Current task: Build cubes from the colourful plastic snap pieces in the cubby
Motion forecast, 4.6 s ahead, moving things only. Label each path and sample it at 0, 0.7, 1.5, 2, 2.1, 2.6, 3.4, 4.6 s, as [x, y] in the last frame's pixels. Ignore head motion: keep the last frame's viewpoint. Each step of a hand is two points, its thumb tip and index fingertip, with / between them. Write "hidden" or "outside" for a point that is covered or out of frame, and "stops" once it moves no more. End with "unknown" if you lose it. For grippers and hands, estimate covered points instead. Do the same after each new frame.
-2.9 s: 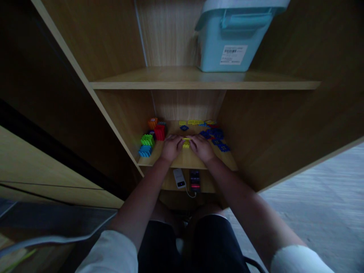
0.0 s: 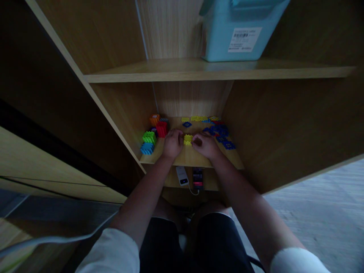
yellow snap piece: [185, 119] [185, 119] [185, 119] [185, 119] [185, 119] [186, 123] [188, 133] [189, 135]
dark blue snap piece: [187, 124] [187, 124] [187, 124] hidden hidden hidden hidden [200, 127]
right hand: [193, 143]/[193, 142] [193, 142]/[193, 141] [193, 129]/[186, 126] [194, 125]/[195, 125] [189, 126]/[188, 124] [187, 126]/[187, 124] [193, 134]/[188, 134] [193, 138]/[191, 136]

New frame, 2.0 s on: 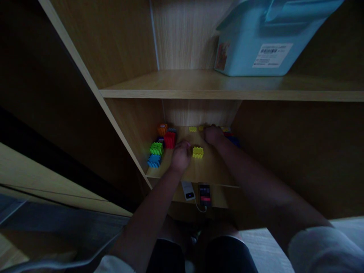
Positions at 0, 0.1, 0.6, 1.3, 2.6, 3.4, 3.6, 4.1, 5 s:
yellow snap piece: [193, 129] [193, 129] [194, 132] [198, 145] [200, 148] stops
left hand: [187, 147]/[191, 147] [186, 148]/[191, 147] [187, 148]/[191, 147] [193, 147]/[194, 141] [195, 149]/[196, 146] stops
right hand: [202, 136]/[203, 135] [197, 136]/[196, 134] [195, 136]/[195, 134] [204, 148]/[198, 147] [203, 151]/[202, 149] [202, 150]/[200, 148] [202, 150]/[199, 149] [202, 151]/[201, 150] [203, 151]/[202, 149]

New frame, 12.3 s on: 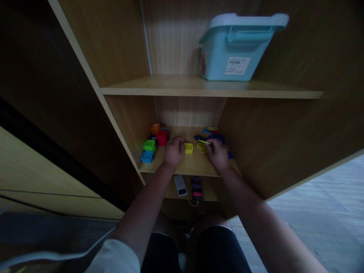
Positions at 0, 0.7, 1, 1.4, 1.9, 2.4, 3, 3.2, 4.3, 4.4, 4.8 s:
yellow snap piece: [204, 142] [194, 144] [194, 144] [193, 145] [193, 145] [191, 144] stops
left hand: [181, 144]/[183, 142] [187, 146]/[189, 144] [187, 146]/[189, 144] [187, 147]/[188, 144] [189, 147]/[188, 146] [186, 145]/[187, 145] [186, 145]/[187, 145] stops
right hand: [207, 144]/[205, 143] [195, 146]/[193, 146] [195, 146]/[192, 146] [196, 147]/[193, 146] [192, 147]/[192, 146] [194, 146]/[190, 145] [195, 145]/[188, 144] [194, 146]/[189, 144] stops

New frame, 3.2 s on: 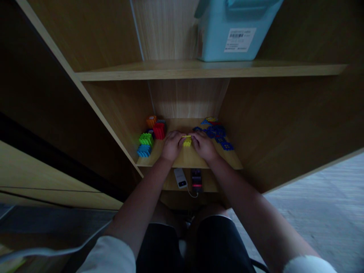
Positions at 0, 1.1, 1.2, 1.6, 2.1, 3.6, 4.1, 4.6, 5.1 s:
yellow snap piece: hidden hidden hidden hidden hidden hidden [197, 137] [199, 137] [188, 135]
left hand: [185, 138]/[186, 138] [185, 138]/[185, 138] [185, 138]/[185, 137] [186, 139]/[185, 138] [184, 138]/[185, 138] [177, 139]/[182, 138] [177, 139]/[181, 137] [177, 138]/[181, 137] [184, 138]/[186, 132]
right hand: [192, 138]/[186, 136] [190, 139]/[189, 138] [192, 138]/[189, 138] [192, 137]/[189, 138] [189, 140]/[188, 139] [191, 143]/[189, 140] [200, 138]/[200, 135] [199, 140]/[200, 137] [192, 139]/[194, 138]

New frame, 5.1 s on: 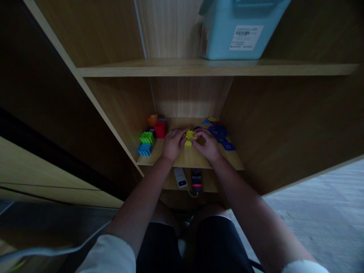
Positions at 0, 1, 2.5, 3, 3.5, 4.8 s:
left hand: [185, 138]/[188, 132] [186, 137]/[187, 136] [177, 139]/[183, 134] [178, 137]/[182, 134] [178, 137]/[182, 135] [183, 137]/[185, 131]
right hand: [193, 139]/[196, 138] [194, 137]/[190, 137] [192, 140]/[192, 137] [192, 141]/[192, 137] [201, 137]/[200, 135] [198, 137]/[198, 135]

